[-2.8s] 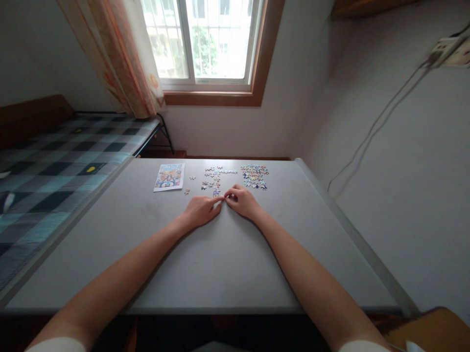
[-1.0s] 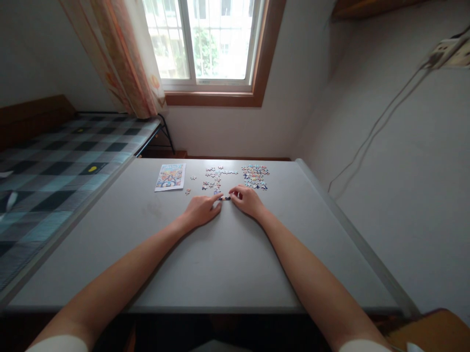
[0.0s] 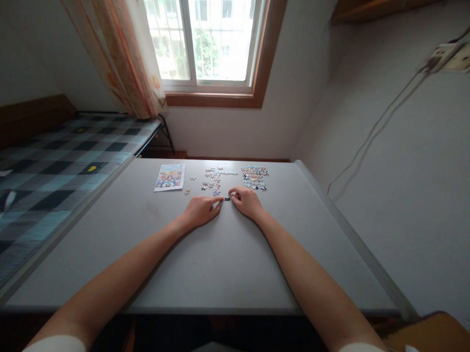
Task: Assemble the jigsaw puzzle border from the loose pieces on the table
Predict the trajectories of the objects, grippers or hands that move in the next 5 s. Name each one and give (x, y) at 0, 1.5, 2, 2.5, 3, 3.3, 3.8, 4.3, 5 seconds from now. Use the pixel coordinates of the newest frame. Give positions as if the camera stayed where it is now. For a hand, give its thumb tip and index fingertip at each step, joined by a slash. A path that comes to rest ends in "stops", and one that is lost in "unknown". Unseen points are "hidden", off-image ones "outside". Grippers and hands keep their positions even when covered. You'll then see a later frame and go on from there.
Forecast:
white and blue jigsaw piece: (204, 189) (204, 189) (204, 189) (204, 189) (204, 189) (205, 190) (206, 193) (207, 194) (220, 198)
left hand: (221, 205)/(224, 200) (220, 205)/(223, 199) (220, 205)/(222, 198) (220, 205)/(224, 200) (213, 196)/(211, 187) (207, 194)/(204, 191) (205, 195)/(206, 192) (206, 195)/(204, 193) (219, 199)/(218, 200)
right hand: (234, 197)/(229, 195) (234, 197)/(229, 195) (234, 197)/(229, 195) (234, 197)/(229, 195) (234, 197)/(229, 195) (234, 197)/(229, 195) (234, 197)/(229, 195) (234, 197)/(229, 195) (222, 198)/(221, 199)

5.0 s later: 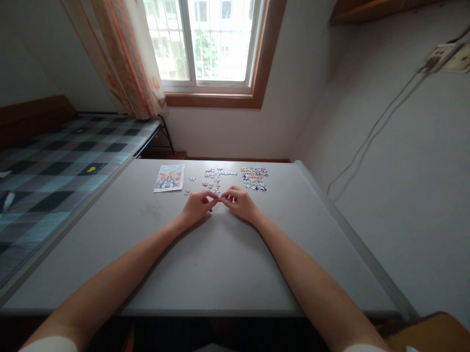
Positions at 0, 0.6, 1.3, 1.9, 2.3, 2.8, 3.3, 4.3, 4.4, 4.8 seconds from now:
white and blue jigsaw piece: (220, 198) (231, 189) (233, 192) (231, 194) stops
right hand: (222, 199)/(221, 200) (231, 189)/(232, 189) (236, 192)/(231, 191) (235, 193)/(229, 193) stops

